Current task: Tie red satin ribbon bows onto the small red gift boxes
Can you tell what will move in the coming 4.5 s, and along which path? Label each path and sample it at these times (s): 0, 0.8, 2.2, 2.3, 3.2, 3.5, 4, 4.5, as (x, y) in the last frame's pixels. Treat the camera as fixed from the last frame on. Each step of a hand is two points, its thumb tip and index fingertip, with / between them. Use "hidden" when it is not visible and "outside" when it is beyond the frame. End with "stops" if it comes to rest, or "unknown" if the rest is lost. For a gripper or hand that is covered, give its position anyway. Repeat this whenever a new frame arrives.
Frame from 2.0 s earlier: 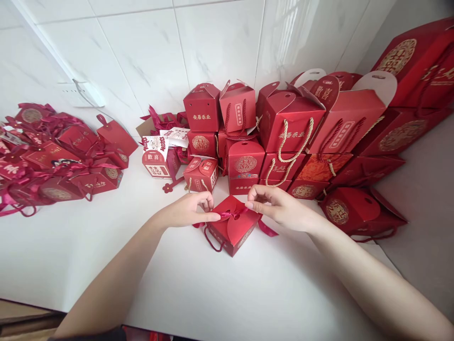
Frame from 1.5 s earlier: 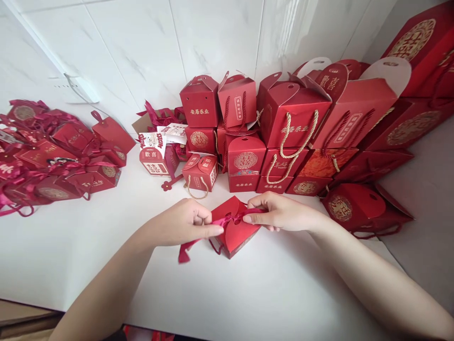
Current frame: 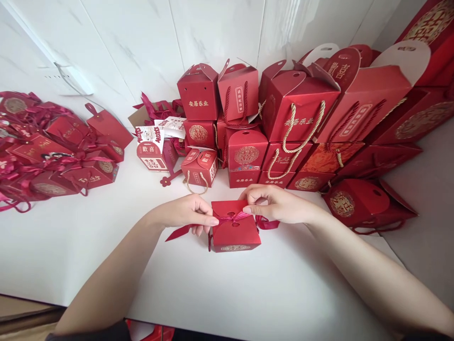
small red gift box with gold emblem: (235, 226) (232, 219) (232, 220) (232, 220) (225, 217) (225, 217) (226, 216) (222, 216)
red satin ribbon: (233, 217) (231, 210) (227, 209) (227, 210) (226, 204) (226, 205) (225, 207) (224, 203)
left hand: (220, 223)/(207, 233) (218, 215)/(205, 225) (214, 214)/(218, 217) (218, 212)/(217, 217) (214, 202)/(204, 208) (212, 204)/(204, 210) (207, 212)/(198, 217) (216, 208)/(217, 212)
right hand: (245, 211)/(262, 212) (241, 200)/(256, 206) (243, 204)/(255, 214) (243, 203)/(255, 214) (240, 200)/(248, 211) stops

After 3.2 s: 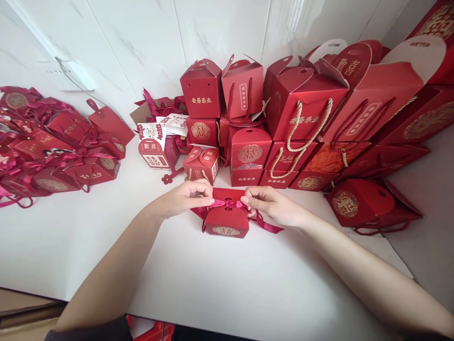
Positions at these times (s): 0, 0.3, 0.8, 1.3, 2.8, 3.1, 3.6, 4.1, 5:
small red gift box with gold emblem: (227, 215) (227, 215) (228, 215) (224, 214) (232, 226) stops
left hand: (216, 200)/(206, 206) (214, 202)/(206, 208) (209, 210)/(200, 215) (219, 207)/(220, 210) (229, 216)/(231, 211) (231, 218)/(232, 209) (232, 220)/(233, 206) (233, 213)/(233, 212) (230, 219)/(219, 211)
right hand: (243, 198)/(250, 210) (243, 199)/(252, 210) (245, 199)/(255, 210) (243, 200)/(251, 210) (251, 208)/(258, 218) (252, 216)/(246, 217) (235, 212)/(224, 211) (235, 213)/(233, 203) (229, 217)/(229, 208)

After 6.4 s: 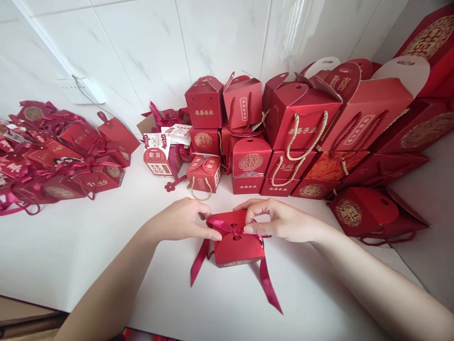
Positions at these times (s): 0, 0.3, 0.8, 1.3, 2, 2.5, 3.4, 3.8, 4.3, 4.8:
small red gift box with gold emblem: (238, 240) (239, 234) (241, 231) (241, 227) (239, 227) (238, 228) (236, 227) (233, 225) stops
red satin ribbon: (236, 229) (239, 221) (240, 221) (240, 216) (237, 219) (237, 217) (235, 215) (233, 213) (238, 212) (238, 210)
left hand: (221, 234)/(204, 227) (225, 225)/(212, 223) (226, 221)/(208, 225) (223, 218)/(211, 223) (213, 234)/(210, 235) (237, 211)/(238, 217) (219, 213)/(213, 222) (220, 221)/(226, 221) (237, 211)/(239, 213) (235, 219)/(234, 216)
right hand: (245, 229)/(253, 233) (247, 211)/(254, 215) (254, 217)/(254, 213) (254, 211)/(268, 218) (253, 215)/(269, 219) (252, 216)/(265, 221) (250, 215)/(264, 221) (247, 213)/(260, 221) (248, 214)/(261, 219) (253, 214)/(246, 214)

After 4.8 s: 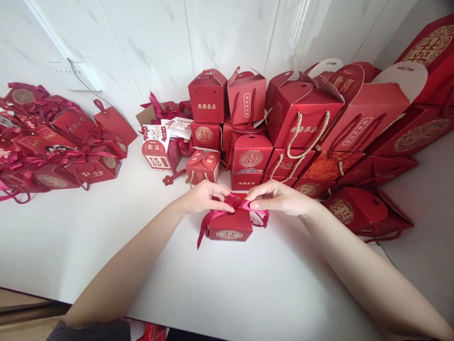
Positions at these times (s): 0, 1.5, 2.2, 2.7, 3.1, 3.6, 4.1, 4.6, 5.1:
red satin ribbon: (236, 205) (229, 202) (225, 208) (228, 207) (229, 206) (228, 206) stops
left hand: (233, 214)/(232, 211) (230, 215)/(229, 211) (228, 217)/(231, 211) (230, 211)/(230, 212) (229, 211)/(229, 211) (228, 210)/(217, 205) (227, 210)/(215, 205) (227, 204)/(215, 204) (227, 215)/(223, 207)
right hand: (252, 208)/(245, 208) (238, 203)/(225, 203) (238, 210)/(218, 208) (233, 213)/(243, 213) (234, 199)/(239, 204) (231, 200)/(232, 204) (229, 208)/(227, 209) (236, 211)/(228, 216) (230, 215)/(230, 209)

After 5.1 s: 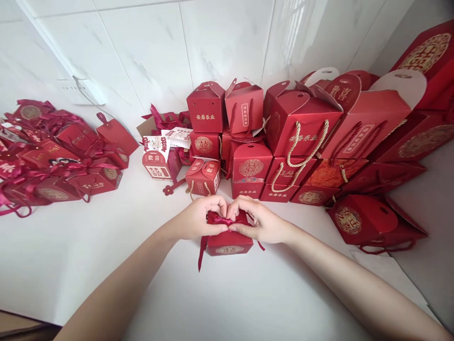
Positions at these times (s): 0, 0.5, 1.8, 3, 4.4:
red satin ribbon: (227, 221) (229, 223) (234, 221) (236, 229) (231, 225)
left hand: (229, 228)/(225, 220) (229, 225)/(230, 227) (224, 218)/(227, 225) (225, 222)/(229, 229) (217, 223)/(219, 226)
right hand: (232, 228)/(232, 222) (233, 227)/(238, 224) (237, 219)/(232, 218) (236, 228)/(230, 222) (236, 228)/(240, 229)

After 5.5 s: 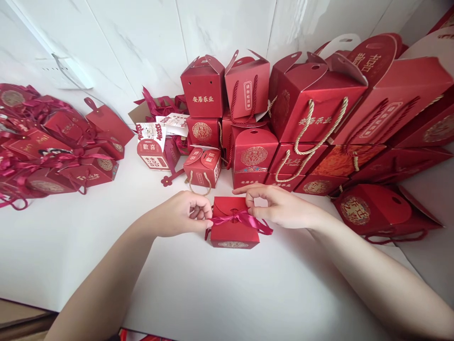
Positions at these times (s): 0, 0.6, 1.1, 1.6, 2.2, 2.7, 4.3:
red satin ribbon: (236, 216) (227, 217) (231, 206) (243, 211) (240, 218) (241, 220) (234, 215)
left hand: (211, 223)/(205, 225) (214, 230)/(200, 226) (228, 213)/(229, 214) (231, 209)/(228, 215) (236, 208)/(231, 211) (237, 219)/(236, 219) (226, 208)/(222, 210)
right hand: (251, 211)/(255, 215) (236, 213)/(240, 211) (243, 203)/(225, 189) (268, 207)/(256, 212) (260, 261)/(257, 257) (257, 224)/(273, 231) (263, 220)/(271, 232)

